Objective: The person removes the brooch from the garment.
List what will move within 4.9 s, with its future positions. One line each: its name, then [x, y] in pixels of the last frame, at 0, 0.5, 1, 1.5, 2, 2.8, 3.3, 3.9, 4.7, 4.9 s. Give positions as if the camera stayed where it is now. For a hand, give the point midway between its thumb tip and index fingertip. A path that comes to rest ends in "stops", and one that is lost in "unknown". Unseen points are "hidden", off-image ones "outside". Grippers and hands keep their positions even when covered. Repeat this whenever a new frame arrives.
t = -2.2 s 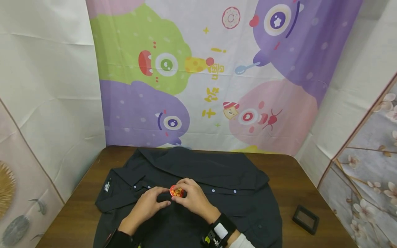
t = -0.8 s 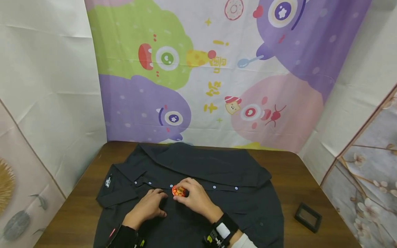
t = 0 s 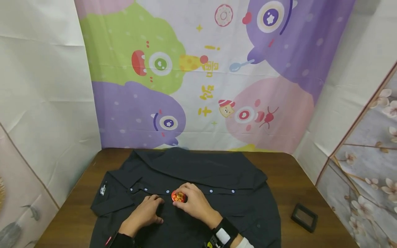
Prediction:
round red and gold brooch: [179, 197] [178, 197] [180, 196] [183, 192] [187, 189] [193, 188] [197, 185] [203, 185] [210, 182] [214, 181]
right hand: [173, 195] [173, 195] [174, 194] [177, 191] [181, 188] [187, 186] [191, 184] [196, 184] [204, 180] [207, 180]

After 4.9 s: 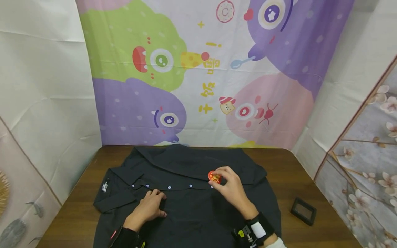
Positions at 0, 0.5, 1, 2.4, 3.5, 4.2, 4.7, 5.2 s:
round red and gold brooch: [215, 177] [221, 176] [223, 176] [239, 173] [250, 174] [258, 173] [264, 174] [270, 174]
right hand: [209, 176] [214, 175] [216, 174] [231, 171] [242, 171] [250, 171] [256, 172] [260, 172]

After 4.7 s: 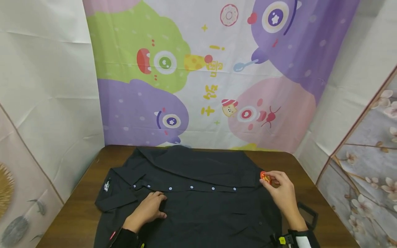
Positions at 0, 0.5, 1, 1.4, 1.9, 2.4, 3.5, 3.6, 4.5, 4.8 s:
round red and gold brooch: [266, 178] [272, 178] [276, 181] [282, 184] [286, 188] [294, 194] [300, 201] [302, 203] [303, 208] [303, 209]
right hand: [258, 175] [263, 175] [268, 178] [272, 181] [277, 185] [283, 189] [291, 197] [291, 198] [293, 203] [293, 204]

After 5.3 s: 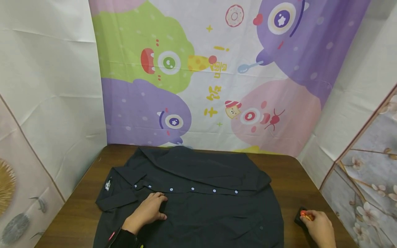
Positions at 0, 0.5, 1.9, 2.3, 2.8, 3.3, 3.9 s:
right hand: [295, 211] [296, 213] [297, 207] [296, 205] [295, 201] [291, 197] [289, 192]

